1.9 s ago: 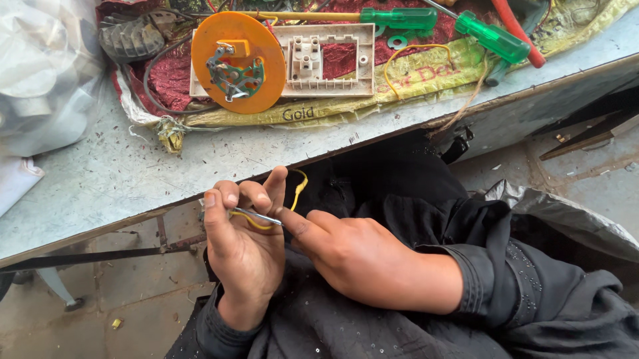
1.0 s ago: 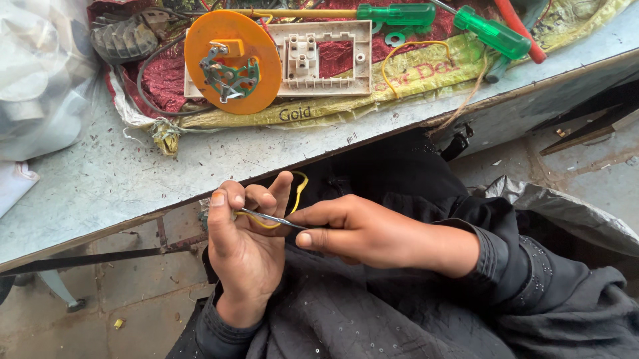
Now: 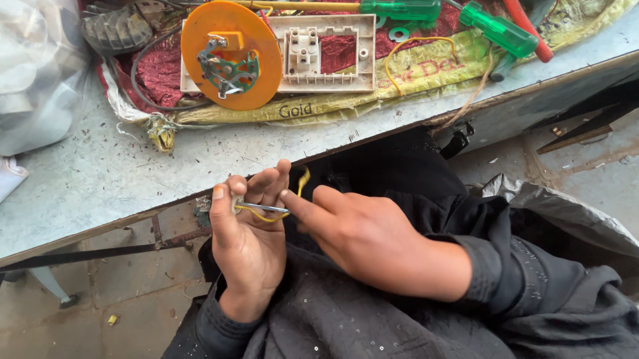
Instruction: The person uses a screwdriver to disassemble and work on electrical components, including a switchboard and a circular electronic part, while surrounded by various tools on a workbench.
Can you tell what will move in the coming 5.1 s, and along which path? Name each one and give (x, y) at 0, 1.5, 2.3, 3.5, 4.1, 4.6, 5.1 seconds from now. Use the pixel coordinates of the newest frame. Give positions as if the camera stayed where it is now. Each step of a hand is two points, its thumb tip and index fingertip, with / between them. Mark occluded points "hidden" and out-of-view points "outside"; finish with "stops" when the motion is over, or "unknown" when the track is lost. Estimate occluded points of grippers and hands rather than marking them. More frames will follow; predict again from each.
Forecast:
green-handled screwdriver: (280, 210) (274, 213) (298, 221) (353, 172) (335, 187) (327, 210) (329, 211)
small round socket with yellow wire: (237, 204) (233, 205) (222, 209) (307, 213) (229, 196) (240, 196) (236, 200)
left hand: (217, 189)/(242, 193) (213, 188)/(240, 199) (188, 197)/(238, 203) (330, 225)/(311, 176) (258, 202)/(220, 150) (256, 212)/(219, 156) (249, 213)/(213, 158)
right hand: (312, 233)/(285, 196) (311, 238)/(283, 208) (310, 244)/(303, 211) (349, 208)/(337, 187) (346, 211)/(323, 171) (352, 218)/(323, 211) (355, 223)/(328, 212)

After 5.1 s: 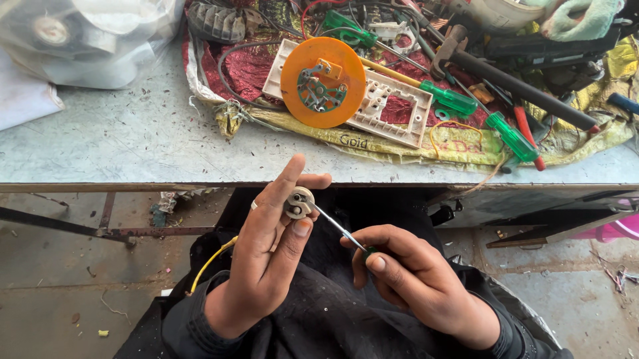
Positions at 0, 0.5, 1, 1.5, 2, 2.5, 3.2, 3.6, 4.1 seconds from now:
green-handled screwdriver: (354, 241) (363, 245) (348, 232) (360, 245) (363, 233) (365, 251) stops
small round socket with yellow wire: (299, 203) (305, 213) (303, 213) (302, 221) (292, 207) (299, 220) stops
left hand: (303, 220)/(294, 161) (316, 228)/(312, 170) (310, 228)/(317, 187) (313, 237)/(317, 196) (299, 225)/(295, 177) (307, 240)/(306, 192) (307, 240)/(306, 194) (307, 240)/(308, 197) (311, 240)/(313, 201)
right hand: (377, 259)/(351, 242) (380, 263)/(357, 243) (369, 262)/(356, 224) (372, 270)/(358, 235) (394, 262)/(380, 226) (386, 272)/(362, 238) stops

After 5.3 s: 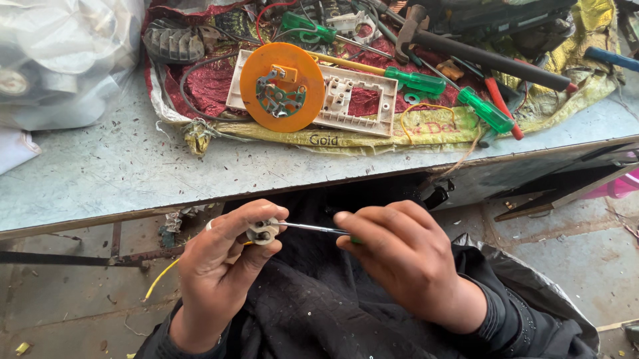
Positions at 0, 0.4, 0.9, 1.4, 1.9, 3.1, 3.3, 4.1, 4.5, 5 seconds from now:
right hand: (342, 241)/(345, 214) (357, 256)/(353, 226) (360, 255)/(349, 226) (350, 255)/(344, 228) (349, 251)/(341, 228) (371, 250)/(346, 231) (351, 251)/(340, 229) (368, 246)/(341, 226) (361, 261)/(332, 223) (355, 244)/(335, 220)

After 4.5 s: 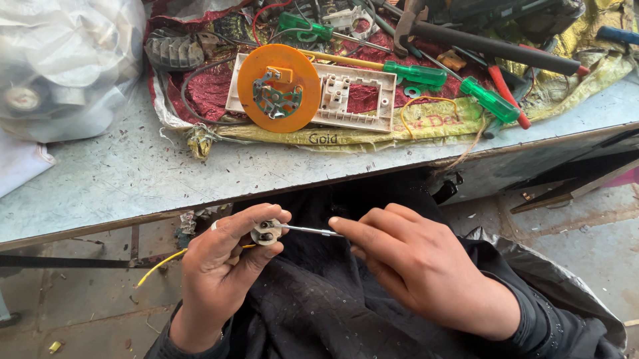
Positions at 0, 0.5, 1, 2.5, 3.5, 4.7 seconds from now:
green-handled screwdriver: (332, 233) (334, 230) (335, 231) (352, 286) (376, 272) (454, 150)
small round socket with yellow wire: (266, 231) (264, 234) (282, 240) (238, 340) (322, 261) (328, 232)
left hand: (278, 246)/(273, 209) (276, 248)/(272, 211) (293, 255)/(292, 219) (265, 336)/(252, 347) (314, 243)/(332, 243) (329, 245)/(328, 199)
right hand: (365, 257)/(334, 220) (358, 239)/(336, 216) (360, 230)/(340, 219) (361, 293)/(328, 272) (352, 262)/(342, 240) (431, 154)/(430, 152)

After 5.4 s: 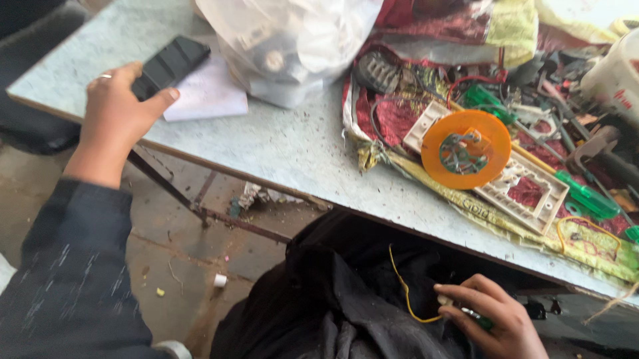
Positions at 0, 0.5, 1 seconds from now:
black smartphone: (170, 68) (175, 72) (175, 91)
left hand: (177, 90)/(142, 61) (191, 89)/(147, 55) (168, 85)/(120, 42)

